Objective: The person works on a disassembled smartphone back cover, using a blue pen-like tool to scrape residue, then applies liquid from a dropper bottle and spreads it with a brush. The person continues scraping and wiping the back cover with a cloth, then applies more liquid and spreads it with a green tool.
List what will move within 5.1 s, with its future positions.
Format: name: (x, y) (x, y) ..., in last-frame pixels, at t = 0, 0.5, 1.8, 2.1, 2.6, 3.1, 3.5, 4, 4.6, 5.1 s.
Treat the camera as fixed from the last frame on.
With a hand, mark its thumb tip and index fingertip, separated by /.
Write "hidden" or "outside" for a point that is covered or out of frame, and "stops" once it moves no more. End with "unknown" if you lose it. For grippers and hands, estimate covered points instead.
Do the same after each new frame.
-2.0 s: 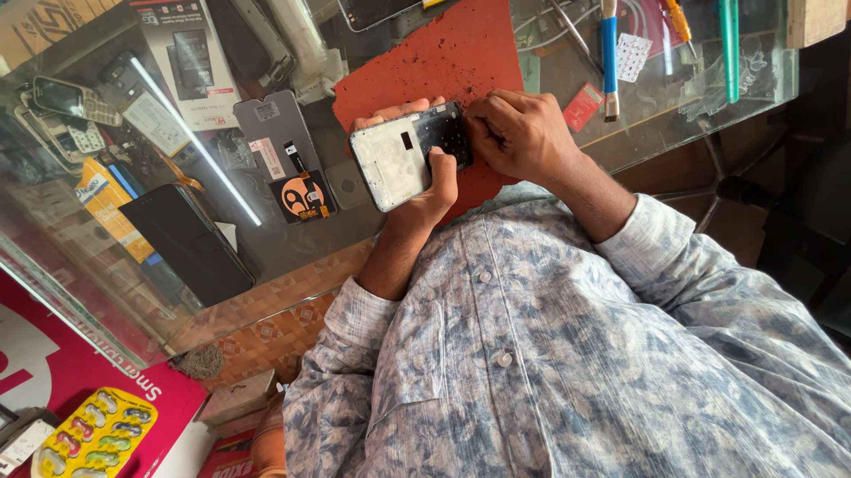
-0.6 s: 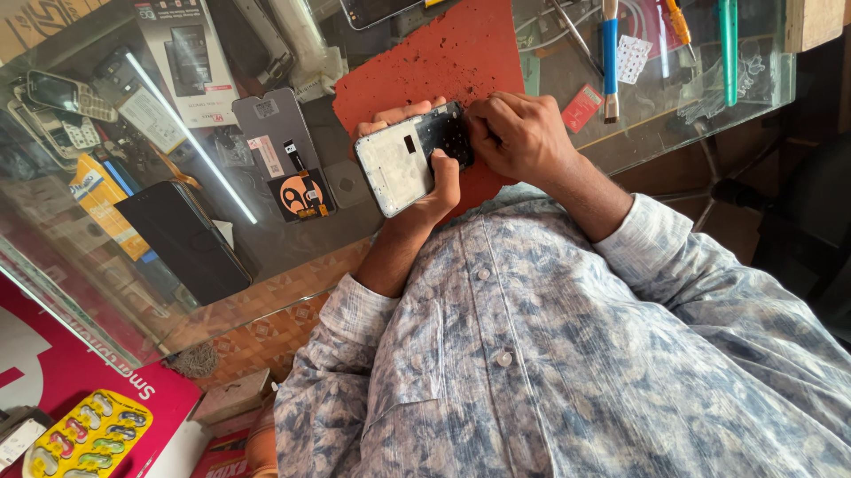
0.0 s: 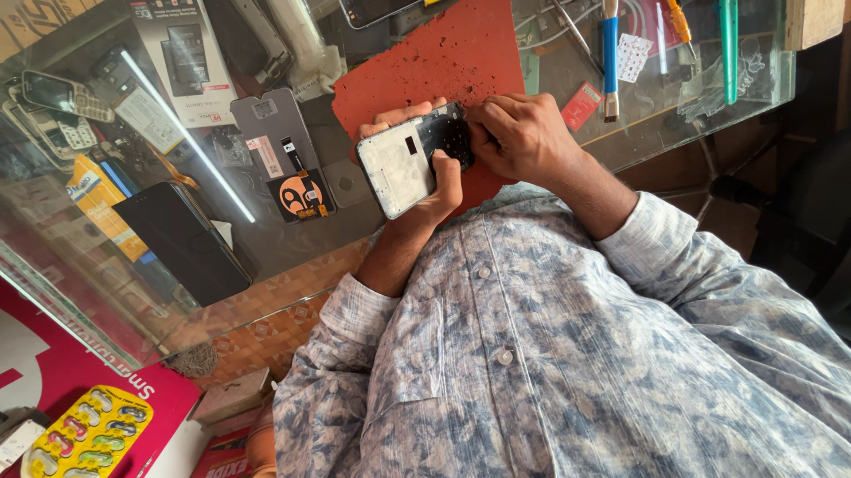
white and black phone frame: (415, 159) (415, 159) (415, 156) (415, 152) (415, 151) (419, 151) (420, 143) (418, 134) stops
left hand: (441, 147)/(401, 122) (442, 149)/(400, 124) (440, 145)/(402, 117) (437, 145)/(398, 111) (438, 145)/(403, 108) (446, 141)/(393, 100) (446, 135)/(411, 100) (443, 121)/(409, 94) stops
right hand: (475, 130)/(475, 120) (471, 121)/(475, 115) (482, 127)/(482, 120) (476, 113)/(480, 107) (476, 101)/(476, 92) (495, 116)/(484, 98) (494, 115)/(487, 104) (496, 114)/(495, 107) (486, 117)/(480, 112) (490, 119)/(484, 115)

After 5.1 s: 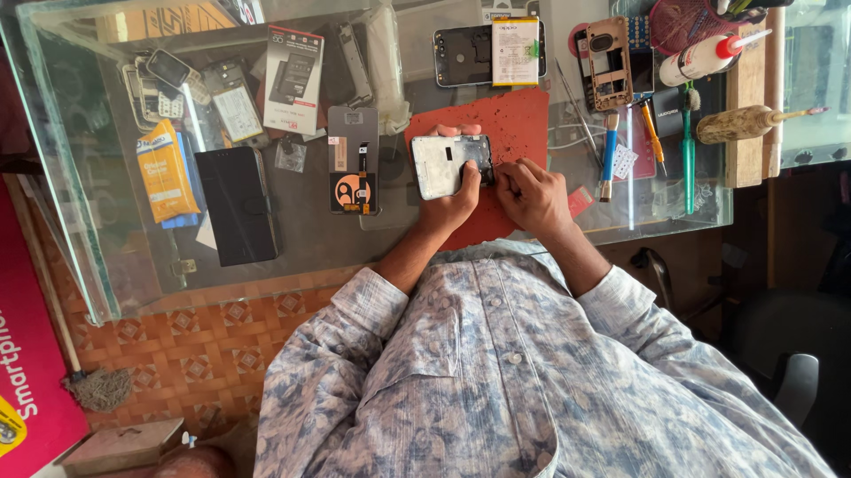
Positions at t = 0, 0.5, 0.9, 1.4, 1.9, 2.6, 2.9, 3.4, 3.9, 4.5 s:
white and black phone frame: (452, 166) (450, 168) (452, 166) (453, 167) (450, 165) (451, 165) (451, 164) (453, 167) (452, 165) (454, 146)
left hand: (473, 164)/(457, 136) (473, 165)/(456, 138) (473, 163)/(457, 137) (474, 166)/(458, 138) (473, 164)/(456, 135) (475, 162)/(458, 133) (475, 160)/(457, 132) (475, 163)/(461, 132) (475, 162)/(460, 132) (473, 149)/(454, 115)
right hand: (503, 177)/(501, 171) (501, 177)/(501, 172) (500, 176)/(499, 170) (501, 183)/(504, 180) (497, 151)/(499, 147) (496, 138)/(500, 136) (496, 138)/(498, 134) (497, 148)/(500, 143) (502, 140)/(504, 135) (731, 130)/(793, 136)

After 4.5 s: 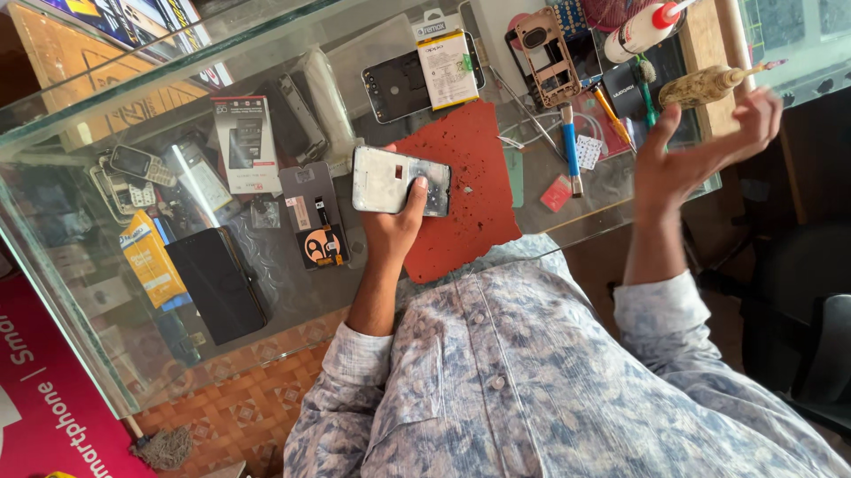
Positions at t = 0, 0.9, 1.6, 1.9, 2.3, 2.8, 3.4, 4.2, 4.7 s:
white and black phone frame: (402, 183) (397, 186) (396, 188) (382, 182) (374, 171) (377, 179) (389, 187) (416, 203) (431, 212)
grimy brown dropper bottle: (702, 86) (513, 200) (510, 202) (516, 204) (512, 211) (516, 214) (516, 216) (514, 193) (510, 172)
left hand: (421, 182)/(394, 152) (420, 188)/(413, 173) (421, 190)/(412, 170) (404, 187)/(390, 176) (400, 186)/(375, 164) (394, 189)/(376, 169) (401, 195)/(384, 169) (424, 212)/(415, 174) (438, 224)/(432, 182)
right hand: (677, 103)/(741, 97) (507, 214)/(509, 179) (505, 216)/(505, 182) (511, 216)/(509, 181) (512, 225)/(506, 189) (515, 228)/(509, 193) (513, 228)/(508, 195) (512, 203)/(511, 169) (507, 183)/(507, 147)

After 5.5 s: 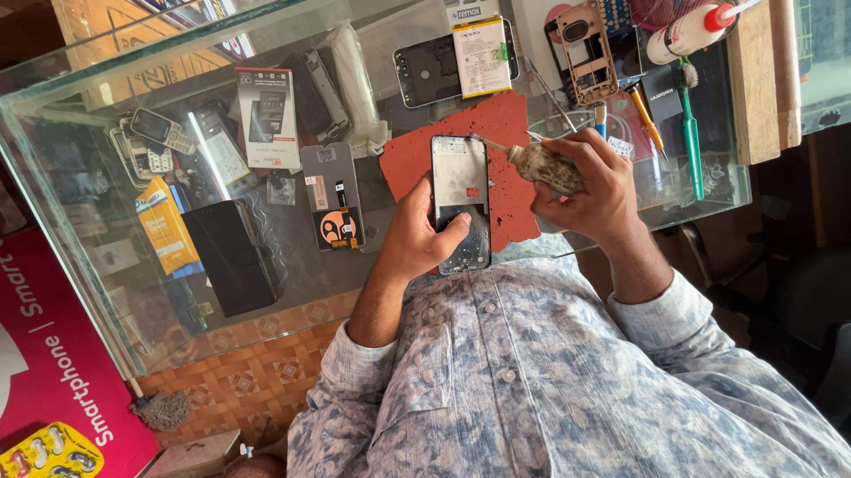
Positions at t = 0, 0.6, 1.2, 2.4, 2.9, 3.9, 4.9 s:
white and black phone frame: (461, 203) (451, 182) (453, 181) (445, 170) (446, 178) (427, 160) (421, 172)
grimy brown dropper bottle: (549, 169) (742, 102) (736, 84) stops
green toothbrush: (690, 129) (690, 129) (723, 120) (467, 168) (496, 159) (551, 203) (522, 194)
left hand: (465, 217)/(464, 177) (457, 187)/(448, 173) (459, 180)/(449, 167) (451, 182)/(420, 138) (449, 176)/(426, 145) (435, 165)/(384, 148) (439, 177)/(431, 155)
right hand: (542, 180)/(549, 142) (717, 122)/(808, 95) (696, 144)/(707, 137) (469, 181)/(453, 133) (498, 188)/(478, 139) (543, 239)/(534, 187) (519, 225)/(499, 175)

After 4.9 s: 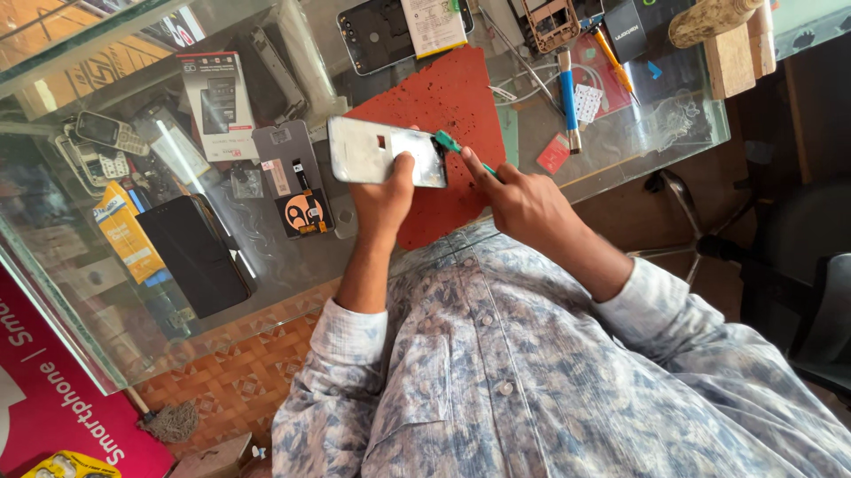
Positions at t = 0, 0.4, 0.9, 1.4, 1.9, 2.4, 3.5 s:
white and black phone frame: (387, 153) (374, 130) (372, 132) (392, 171) (387, 152) (385, 148) (379, 134)
green toothbrush: (488, 170) (474, 153) (491, 172) (479, 171) (478, 171) (496, 195) (504, 169)
left hand: (406, 156)/(395, 133) (392, 133)/(386, 119) (391, 140)/(388, 124) (412, 167)/(389, 136) (407, 155)/(400, 132) (403, 152)/(398, 131) (399, 141)/(400, 122)
right hand: (496, 198)/(468, 148) (484, 176)/(448, 131) (504, 196)/(463, 151) (482, 216)/(466, 148) (482, 203)/(460, 148) (503, 217)/(475, 167) (514, 187)/(481, 145)

